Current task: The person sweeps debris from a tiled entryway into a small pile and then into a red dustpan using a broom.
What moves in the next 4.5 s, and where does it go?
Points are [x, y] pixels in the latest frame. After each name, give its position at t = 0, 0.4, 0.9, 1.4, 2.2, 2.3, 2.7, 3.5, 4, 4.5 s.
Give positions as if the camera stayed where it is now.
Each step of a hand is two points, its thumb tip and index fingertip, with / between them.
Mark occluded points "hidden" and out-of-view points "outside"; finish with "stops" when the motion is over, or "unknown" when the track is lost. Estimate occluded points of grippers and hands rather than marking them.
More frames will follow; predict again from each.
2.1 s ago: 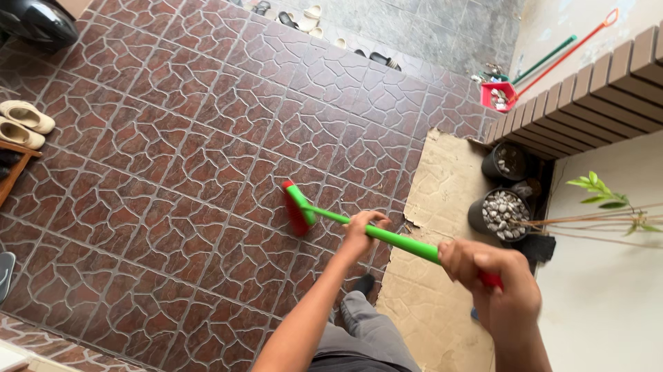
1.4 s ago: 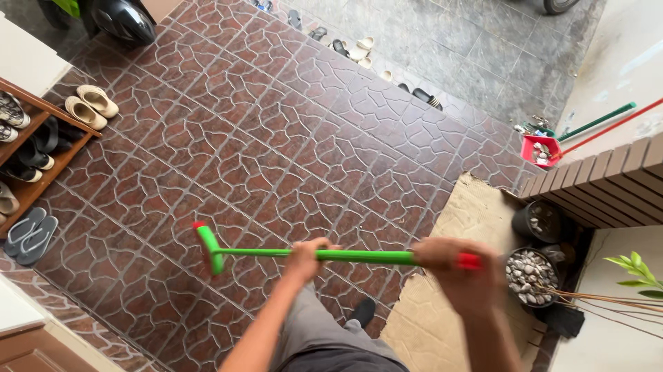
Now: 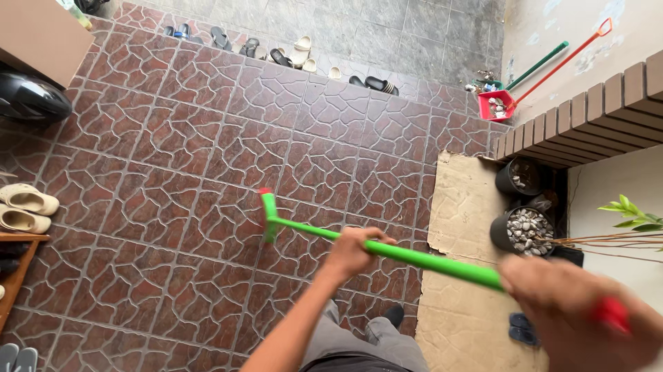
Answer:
green broom with red bristles: [377, 248] [284, 224] [371, 215] [388, 238] [501, 281] [518, 283] [547, 304] [503, 291] [540, 289] [356, 271]
left hand: [393, 243]/[389, 241] [293, 220]/[291, 221] [387, 216]/[384, 219] [394, 235]/[383, 241] [475, 259]/[475, 257] [493, 257]/[493, 255] [521, 286]/[524, 285] [476, 264]/[478, 267] [518, 278]/[519, 272] [347, 269]/[344, 267]
right hand: [616, 290]/[574, 322] [363, 229]/[350, 249] [455, 250]/[462, 280] [595, 225]/[542, 246] outside outside outside outside outside [459, 228]/[452, 249]

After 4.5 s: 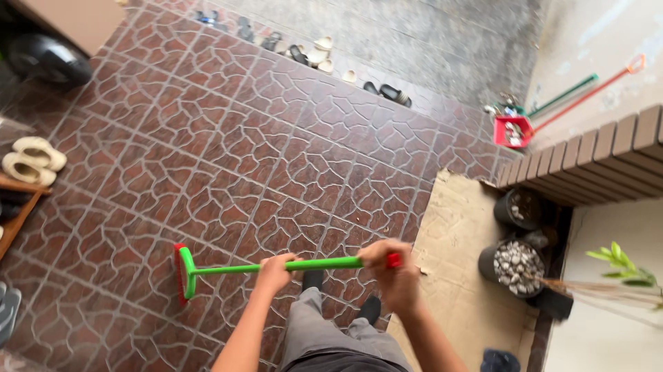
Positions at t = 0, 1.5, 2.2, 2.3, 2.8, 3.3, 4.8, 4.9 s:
green broom with red bristles: [296, 266] [320, 215] [419, 192] [425, 198] [394, 213] [444, 199] [227, 203] [218, 200]
left hand: [300, 264]/[299, 262] [330, 226]/[333, 224] [420, 198]/[426, 202] [415, 209]/[426, 207] [383, 225]/[397, 219] [439, 204]/[440, 205] [241, 206]/[242, 204] [236, 203]/[238, 201]
right hand: [395, 240]/[382, 260] [425, 192]/[411, 214] [613, 210]/[580, 236] [645, 210]/[604, 241] [522, 201]/[511, 224] [650, 191]/[623, 231] [262, 147]/[268, 171] [245, 150]/[255, 170]

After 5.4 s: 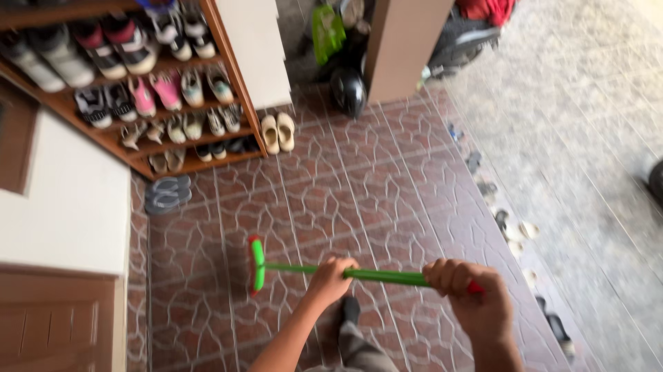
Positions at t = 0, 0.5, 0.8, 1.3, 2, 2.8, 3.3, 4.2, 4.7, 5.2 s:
green broom with red bristles: [356, 274] [254, 239] [216, 251] [256, 243] [207, 240] [233, 147] [255, 119] [279, 142] [269, 146] [190, 180]
left hand: [353, 271]/[356, 270] [264, 243]/[261, 248] [234, 254]/[232, 259] [286, 243]/[288, 245] [233, 245]/[232, 250] [259, 161]/[257, 171] [278, 137]/[276, 147] [302, 159]/[301, 166] [296, 161]/[294, 170] [218, 191]/[214, 203]
right hand: [477, 267]/[468, 292] [322, 193]/[324, 218] [258, 211]/[263, 231] [272, 237]/[290, 260] [262, 201]/[259, 219] [291, 87]/[295, 117] [283, 67]/[289, 87] [316, 90]/[320, 110] [336, 84]/[335, 116] [230, 123]/[233, 144]

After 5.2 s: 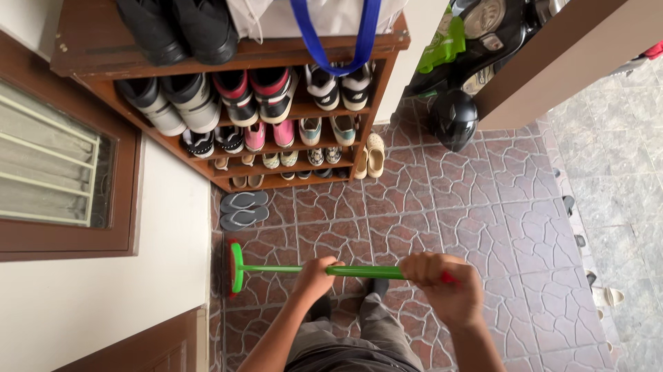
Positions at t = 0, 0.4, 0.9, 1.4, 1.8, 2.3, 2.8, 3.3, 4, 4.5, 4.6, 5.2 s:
green broom with red bristles: [337, 271] [322, 276] [335, 301] [337, 307] [372, 301] [355, 280] [391, 306] [315, 297] [387, 332] [340, 332] [328, 320] [401, 270]
left hand: [342, 262]/[334, 272] [332, 263]/[328, 271] [348, 286]/[347, 292] [348, 293]/[347, 297] [385, 292]/[380, 294] [361, 271]/[361, 274] [404, 298]/[404, 300] [327, 285]/[324, 288] [409, 319]/[402, 323] [352, 318]/[343, 328] [339, 307]/[331, 317] [411, 263]/[405, 267]
right hand: [452, 262]/[444, 284] [414, 286]/[411, 310] [484, 334]/[457, 356] [441, 334]/[436, 362] outside [458, 329]/[450, 352] outside [418, 291]/[408, 314] outside [475, 351]/outside [441, 326]/[430, 351] [504, 295]/[502, 319]

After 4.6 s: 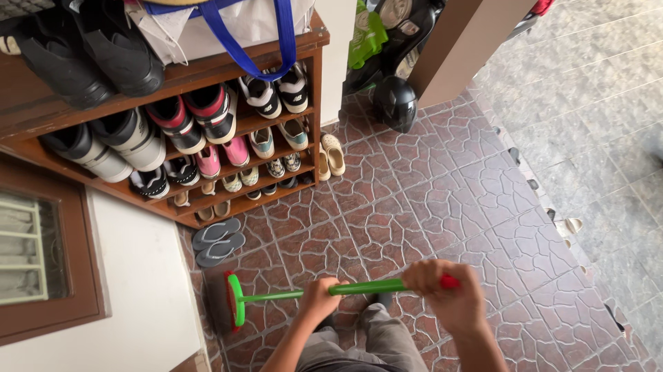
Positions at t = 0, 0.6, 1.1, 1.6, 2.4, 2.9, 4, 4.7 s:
green broom with red bristles: [341, 290] [404, 228] [445, 213] [342, 239] [459, 191] [369, 197] [428, 146] [351, 152]
left hand: [347, 282]/[341, 294] [411, 227]/[405, 233] [448, 217]/[434, 230] [339, 240]/[336, 243] [463, 197]/[453, 209] [367, 207]/[357, 216] [436, 164]/[431, 173] [355, 171]/[353, 173]
right hand: [454, 264]/[447, 290] [509, 218]/[510, 242] [653, 199]/[622, 229] [417, 215]/[422, 235] [565, 195]/[574, 212] [473, 155]/[465, 174] [563, 113]/[548, 154] [433, 107]/[427, 125]

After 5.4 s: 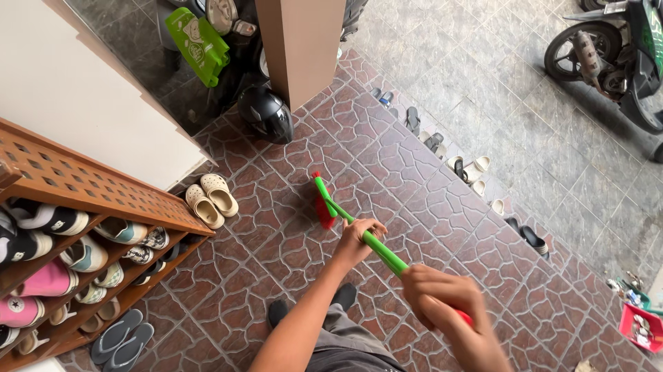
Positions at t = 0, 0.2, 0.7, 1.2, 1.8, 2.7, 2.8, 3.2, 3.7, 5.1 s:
green broom with red bristles: [371, 240] [397, 253] [318, 272] [387, 215] [408, 163] [337, 204] [360, 198] [467, 145] [537, 138] [466, 126]
left hand: [383, 231]/[383, 234] [409, 249]/[400, 254] [318, 270]/[317, 268] [388, 216]/[389, 217] [416, 174]/[418, 176] [336, 215]/[337, 214] [357, 209]/[358, 208] [458, 153]/[457, 154] [519, 155]/[516, 151] [454, 141]/[460, 142]
right hand: [432, 299]/[442, 322] [583, 322]/[564, 353] [410, 223]/[404, 244] [499, 208]/[496, 237] [490, 207]/[480, 233] [424, 145]/[427, 170] [455, 140]/[458, 165] [566, 136]/[561, 160] outside [605, 73]/[600, 94]

